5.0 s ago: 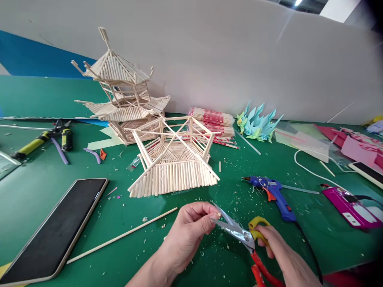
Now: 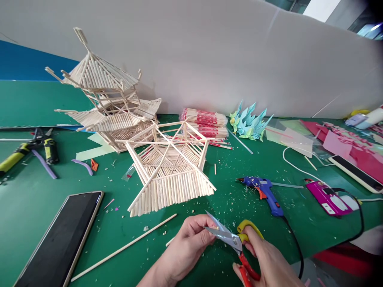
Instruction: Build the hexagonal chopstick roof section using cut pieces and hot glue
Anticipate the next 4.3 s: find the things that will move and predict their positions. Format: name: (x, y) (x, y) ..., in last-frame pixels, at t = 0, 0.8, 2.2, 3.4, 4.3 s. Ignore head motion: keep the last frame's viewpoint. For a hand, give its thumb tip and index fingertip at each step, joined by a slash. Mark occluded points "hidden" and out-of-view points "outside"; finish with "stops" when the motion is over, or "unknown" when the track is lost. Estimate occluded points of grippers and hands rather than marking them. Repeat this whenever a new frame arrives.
small cut chopstick piece: (214, 231) (215, 228) (214, 226) (214, 222) (216, 235)
left hand: (220, 235)/(220, 238) (219, 230)/(222, 231) (217, 230)/(228, 238) (216, 227)/(222, 232) (218, 239)/(220, 244)

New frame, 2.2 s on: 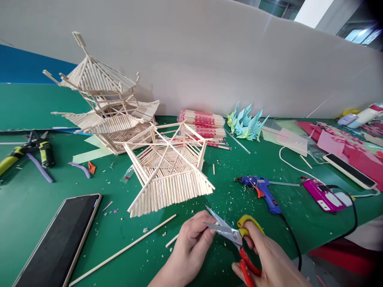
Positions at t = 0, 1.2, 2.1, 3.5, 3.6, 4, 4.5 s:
scissors with red and yellow handles: (238, 238) (237, 238) (239, 244) (238, 243) (238, 243) (250, 236) (243, 244)
small cut chopstick piece: (214, 225) (213, 221) (215, 233) (219, 236) (220, 234) (219, 232) (218, 236)
left hand: (216, 228)/(227, 236) (215, 225)/(222, 231) (218, 237)/(220, 242) (225, 234)/(233, 241) (228, 235)/(235, 248) (221, 234)/(224, 247) (220, 239)/(228, 250)
right hand: (244, 261)/(241, 230) (244, 261)/(239, 236) (247, 265)/(240, 239) unknown

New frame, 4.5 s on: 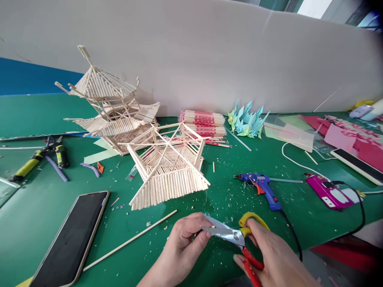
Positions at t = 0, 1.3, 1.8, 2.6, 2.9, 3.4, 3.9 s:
scissors with red and yellow handles: (240, 238) (241, 218) (237, 212) stops
small cut chopstick piece: (212, 228) (206, 229) (219, 231) (224, 214) (218, 217) (213, 214) (202, 204)
left hand: (213, 230)/(221, 241) (208, 229)/(213, 244) (219, 232)/(222, 245) (218, 219)/(219, 228) (223, 216)/(221, 227) (217, 216)/(216, 223) (204, 204)/(202, 209)
right hand: (244, 251)/(244, 235) (246, 231)/(247, 219) (228, 235)/(221, 229) (227, 213)/(223, 217) (225, 219)/(220, 220) (219, 217)/(212, 218) (265, 188)/(267, 179)

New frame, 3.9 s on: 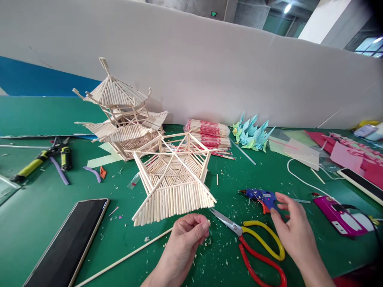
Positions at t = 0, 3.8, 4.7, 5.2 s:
small cut chopstick piece: (208, 222) (207, 228) (215, 233) (220, 224)
blue hot glue gun: (266, 202) (275, 213) (261, 196) (261, 196)
left hand: (211, 223)/(208, 228) (208, 226)/(207, 230) (214, 233)/(213, 237) (220, 227)/(222, 239)
right hand: (273, 208)/(275, 198) (269, 223)/(266, 216) (221, 239)/(217, 237) (225, 228)/(223, 230)

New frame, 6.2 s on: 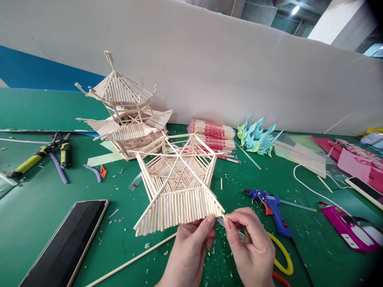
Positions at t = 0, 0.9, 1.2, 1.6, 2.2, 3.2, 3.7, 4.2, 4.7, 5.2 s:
left hand: (219, 217)/(215, 233) (217, 214)/(213, 233) (217, 216)/(213, 232) (218, 215)/(213, 229) (224, 215)/(221, 237) (220, 214)/(216, 235) (219, 210)/(215, 229) (220, 211)/(215, 231) (221, 211)/(218, 231) (221, 213)/(217, 234)
right hand: (228, 221)/(228, 225) (224, 218)/(228, 219) (222, 217)/(226, 219) (224, 215)/(225, 217) (230, 214)/(226, 211) (226, 219)/(227, 224) (227, 218)/(229, 230) (226, 218)/(228, 229) (226, 216)/(227, 226) (226, 217)/(227, 225)

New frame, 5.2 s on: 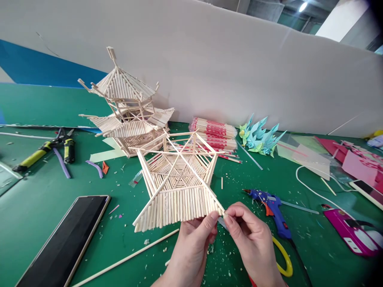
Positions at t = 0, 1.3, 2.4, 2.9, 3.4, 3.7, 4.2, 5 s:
right hand: (225, 216)/(226, 225) (230, 221)/(225, 224) (224, 216)/(224, 221) (223, 216)/(224, 216) (224, 217)/(224, 220) (224, 217)/(225, 220) (223, 217)/(224, 218) (223, 214)/(224, 222)

